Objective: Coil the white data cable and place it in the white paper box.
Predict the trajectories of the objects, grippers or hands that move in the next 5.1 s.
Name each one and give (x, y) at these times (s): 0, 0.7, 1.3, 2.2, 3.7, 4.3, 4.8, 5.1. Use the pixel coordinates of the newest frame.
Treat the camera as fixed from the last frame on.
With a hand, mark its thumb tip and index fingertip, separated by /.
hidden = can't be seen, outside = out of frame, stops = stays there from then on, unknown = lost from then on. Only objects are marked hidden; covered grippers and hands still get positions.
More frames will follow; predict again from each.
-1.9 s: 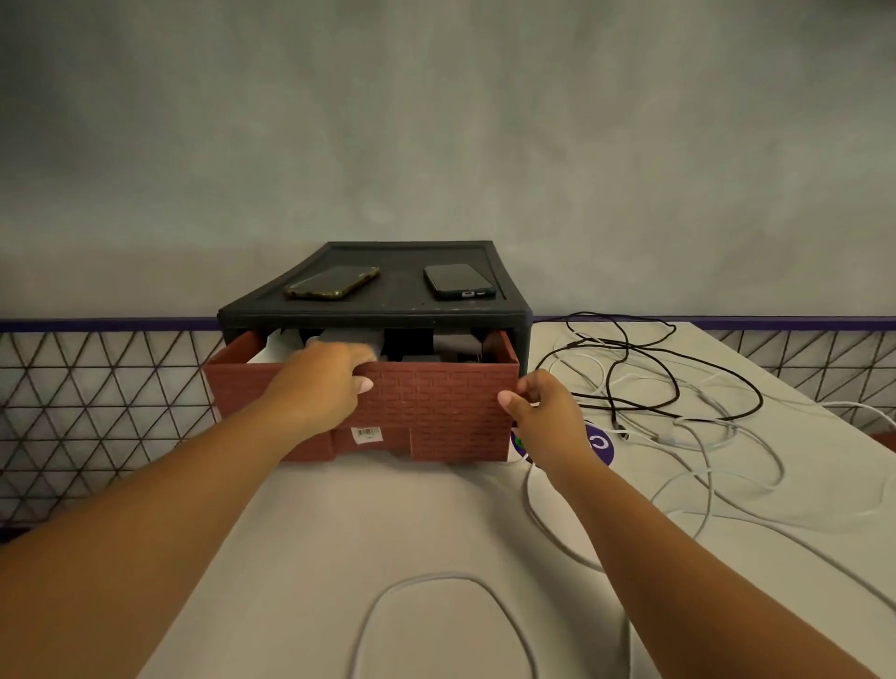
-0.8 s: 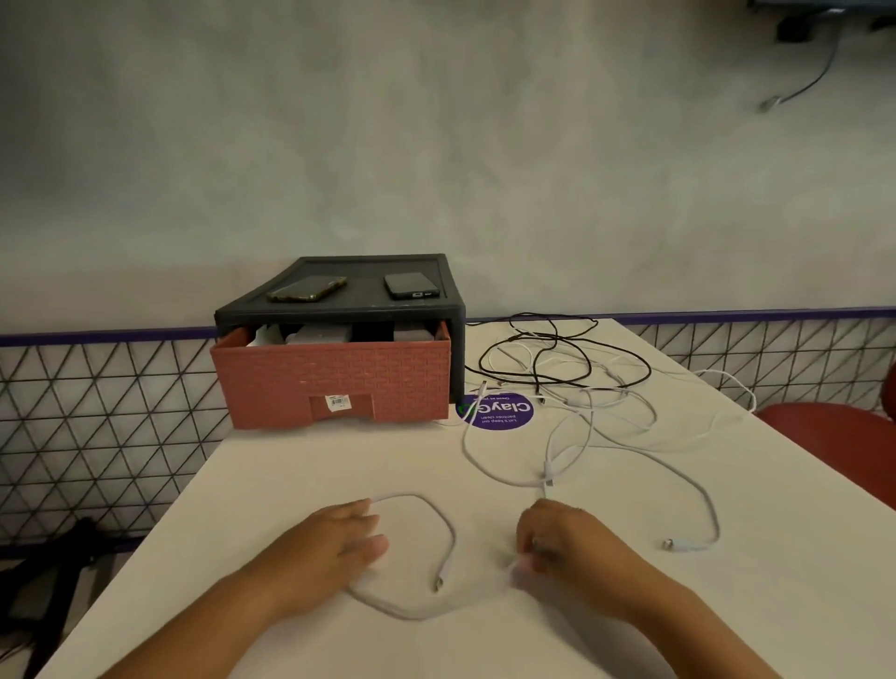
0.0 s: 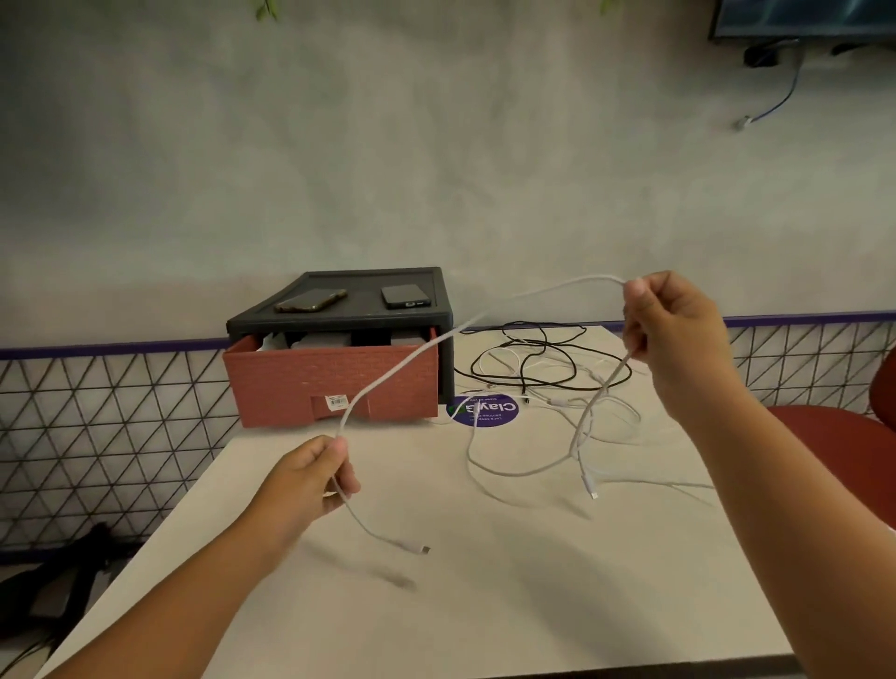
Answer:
white data cable: (588, 279) (546, 412) (583, 406) (597, 301) (458, 292) (420, 359) (475, 361) (475, 354)
white data cable: (525, 473) (507, 497) (510, 480) (498, 484) stops
left hand: (340, 441)/(347, 469) (343, 376)/(353, 394) (393, 370)/(411, 363) (357, 305)/(359, 318) (393, 285)/(411, 288) (389, 288)/(404, 270) (461, 330)/(480, 350) (443, 310)/(457, 326)
right hand: (626, 277)/(632, 298) (554, 437)/(548, 445) (530, 419)/(528, 414) (654, 320)/(651, 328) (478, 320)/(470, 315) (445, 389)/(456, 397) (459, 326)/(479, 328) (461, 299)/(459, 324)

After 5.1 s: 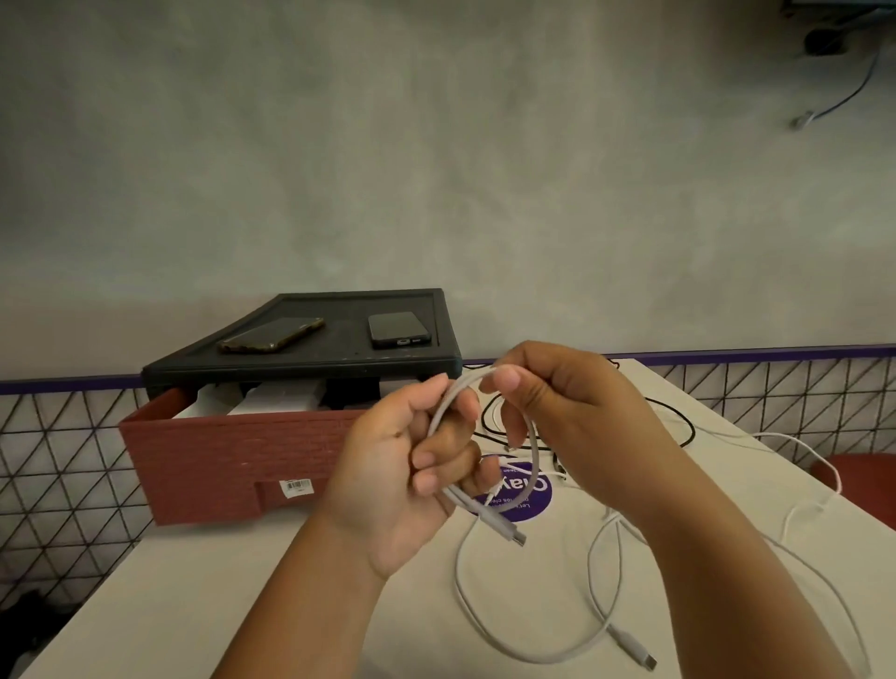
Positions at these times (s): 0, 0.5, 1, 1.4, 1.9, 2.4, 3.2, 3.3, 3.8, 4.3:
white data cable: (504, 441) (511, 467) (449, 382) (409, 437) (466, 434) (481, 428) (474, 432) (479, 433) (474, 427) (426, 384)
left hand: (455, 379)/(483, 416) (480, 383)/(508, 400) (392, 375)/(446, 357) (374, 356)/(394, 307) (472, 393)/(500, 384) (441, 376)/(441, 410) (433, 370)/(428, 429) (440, 371)/(431, 433) (435, 383)/(458, 392) (388, 360)/(443, 342)
right hand: (486, 359)/(483, 404) (490, 355)/(488, 393) (521, 381)/(504, 400) (472, 509)/(479, 541) (481, 415)/(473, 408) (471, 364)/(464, 396) (467, 366)/(486, 416) (472, 365)/(495, 414) (463, 394)/(509, 402) (484, 392)/(453, 388)

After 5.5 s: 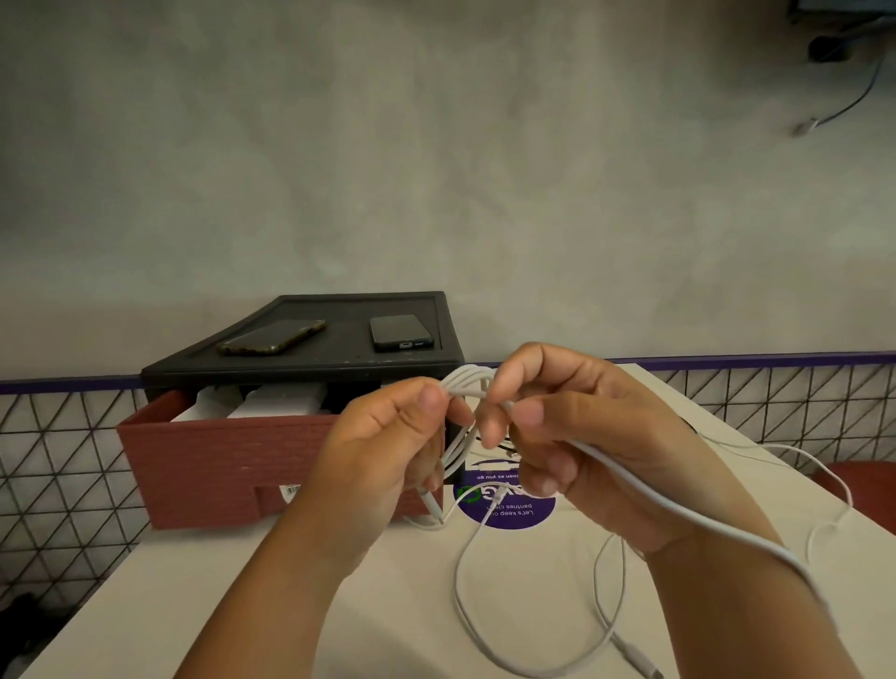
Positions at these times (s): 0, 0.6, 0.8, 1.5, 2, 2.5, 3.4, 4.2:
white data cable: (466, 413) (428, 399) (451, 405) (461, 406) (453, 401) (371, 405) (489, 376) (494, 381)
left hand: (453, 385)/(480, 425) (394, 368)/(396, 405) (408, 369)/(405, 412) (405, 360)/(407, 431) (417, 370)/(400, 436) (317, 355)/(312, 408) (437, 389)/(487, 438) (447, 392)/(491, 446)
right hand: (522, 428)/(502, 407) (568, 364)/(550, 372) (539, 368)/(520, 336) (476, 409)/(478, 386) (437, 452)/(466, 439) (478, 460)/(440, 389) (482, 382)/(486, 382) (507, 378)/(509, 368)

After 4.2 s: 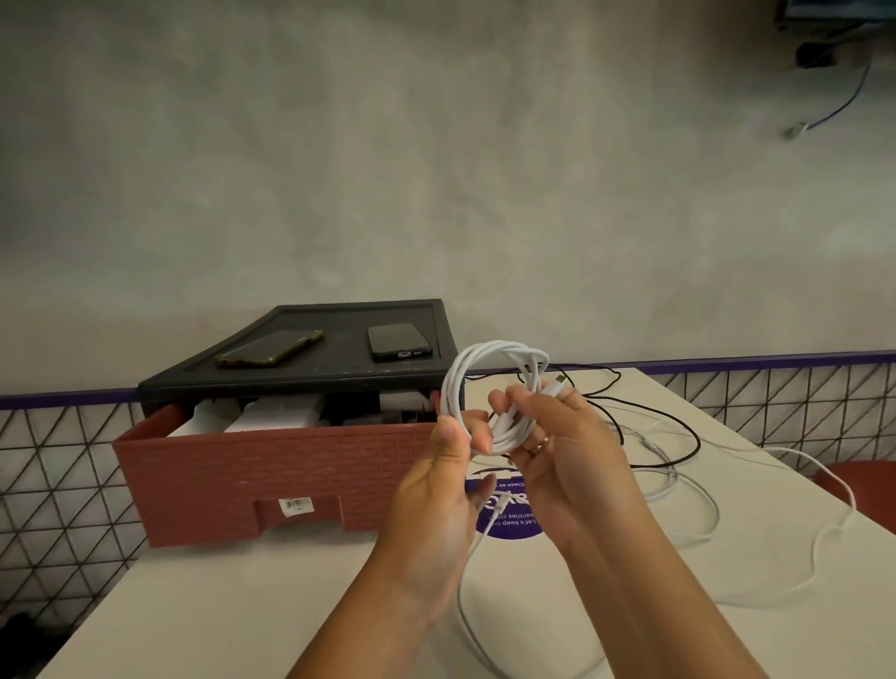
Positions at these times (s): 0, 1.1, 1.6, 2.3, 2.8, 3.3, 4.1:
white data cable: (494, 393) (489, 400) (488, 458) (520, 568) (532, 592) (517, 600) (517, 600)
red plastic drawer: (283, 480) (283, 480) (283, 480) (283, 480) (283, 480) (286, 481) (279, 508)
left hand: (446, 405)/(492, 458) (446, 414)/(480, 422) (442, 408)/(457, 410) (491, 541)/(491, 509) (519, 576)/(512, 540) (296, 435)/(312, 456) (243, 472)/(291, 482)
right hand: (507, 387)/(508, 377) (506, 392)/(498, 377) (492, 461)/(474, 414) (546, 554)/(539, 541) (557, 578)/(555, 554) (489, 434)/(493, 422) (435, 370)/(431, 360)

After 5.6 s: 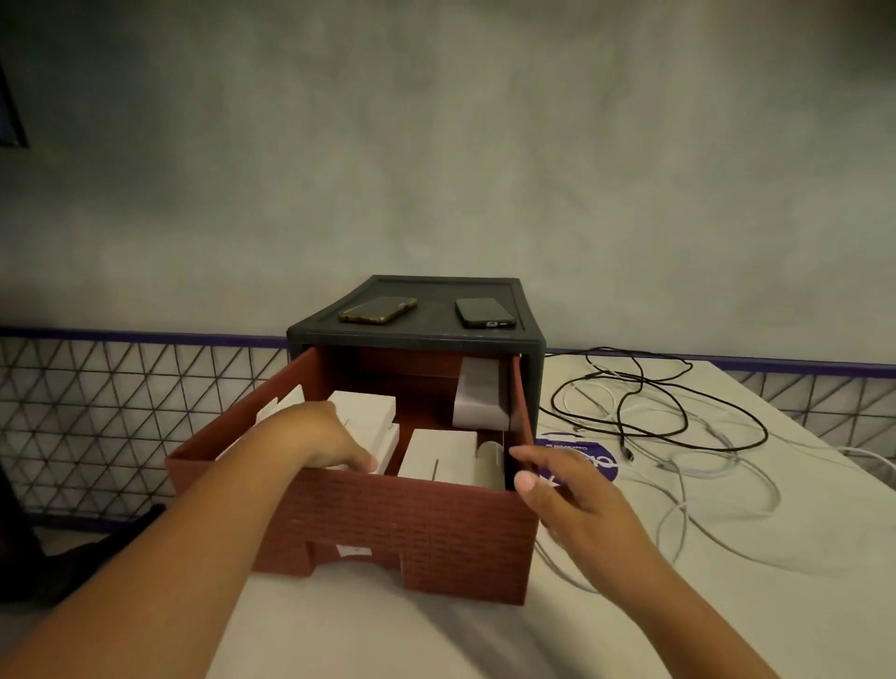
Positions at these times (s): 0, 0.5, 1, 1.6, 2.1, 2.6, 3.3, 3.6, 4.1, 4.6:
white data cable: (589, 516) (589, 516) (589, 516) (589, 516) (589, 516) (589, 516) (579, 530) (576, 526) (599, 465) (581, 471)
white paper box: (350, 427) (363, 372) (387, 406) (415, 517) (455, 539) (461, 529) (459, 492) (456, 487) (467, 493) (495, 512)
red plastic drawer: (367, 525) (368, 516) (403, 451) (398, 408) (413, 403) stops
left hand: (377, 459)/(336, 414) (374, 394)/(355, 384) (354, 482)/(356, 360) (401, 575)/(389, 464) (441, 614)/(452, 487) (464, 567)/(438, 472) (422, 518)/(403, 436) (420, 510)/(398, 430) (435, 518)/(414, 435) (453, 540)/(442, 442)
right hand: (512, 473)/(502, 447) (482, 475)/(504, 483) (489, 413)/(512, 427) (494, 380)/(503, 387) (515, 525)/(524, 466) (518, 558)/(512, 493) (602, 559)/(577, 526) (589, 544)/(570, 520) (629, 465)/(606, 446) (622, 483)/(599, 447)

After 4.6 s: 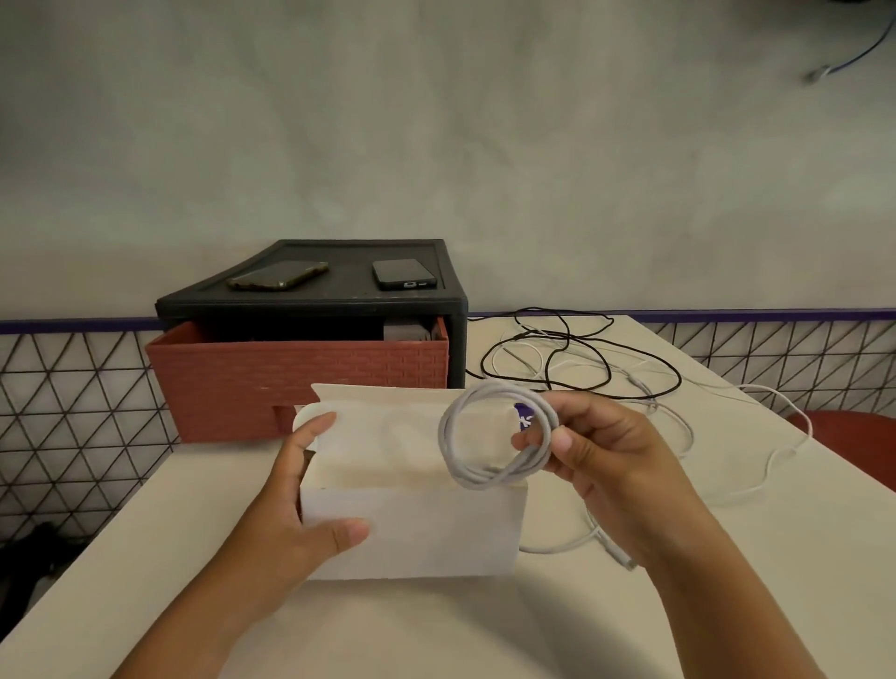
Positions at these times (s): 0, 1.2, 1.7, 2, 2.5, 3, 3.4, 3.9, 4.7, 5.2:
white data cable: (496, 435) (447, 483) (451, 472) (449, 476) (395, 443) (369, 409) stops
white data cable: (560, 549) (560, 549) (560, 549) (560, 549) (560, 549) (497, 527) (493, 530) (497, 512) (556, 418) (563, 459)
white paper box: (413, 490) (409, 486) (402, 483) (395, 481) (345, 460) (323, 430) stops
left hand: (367, 527)/(346, 419) (360, 527)/(339, 417) (354, 519)/(332, 415) (345, 516)/(323, 414) (298, 489)/(272, 403) (288, 464)/(247, 400) (297, 455)/(235, 406) (438, 520)/(438, 458) (282, 432)/(348, 412) (228, 451)/(299, 421)
right hand: (542, 445)/(518, 406) (451, 495)/(456, 502) (451, 491)/(463, 465) (458, 494)/(468, 476) (457, 488)/(454, 431) (482, 518)/(461, 489) (495, 523)/(475, 513) (494, 518)/(461, 504) (653, 424)/(648, 419) (679, 452)/(715, 485)

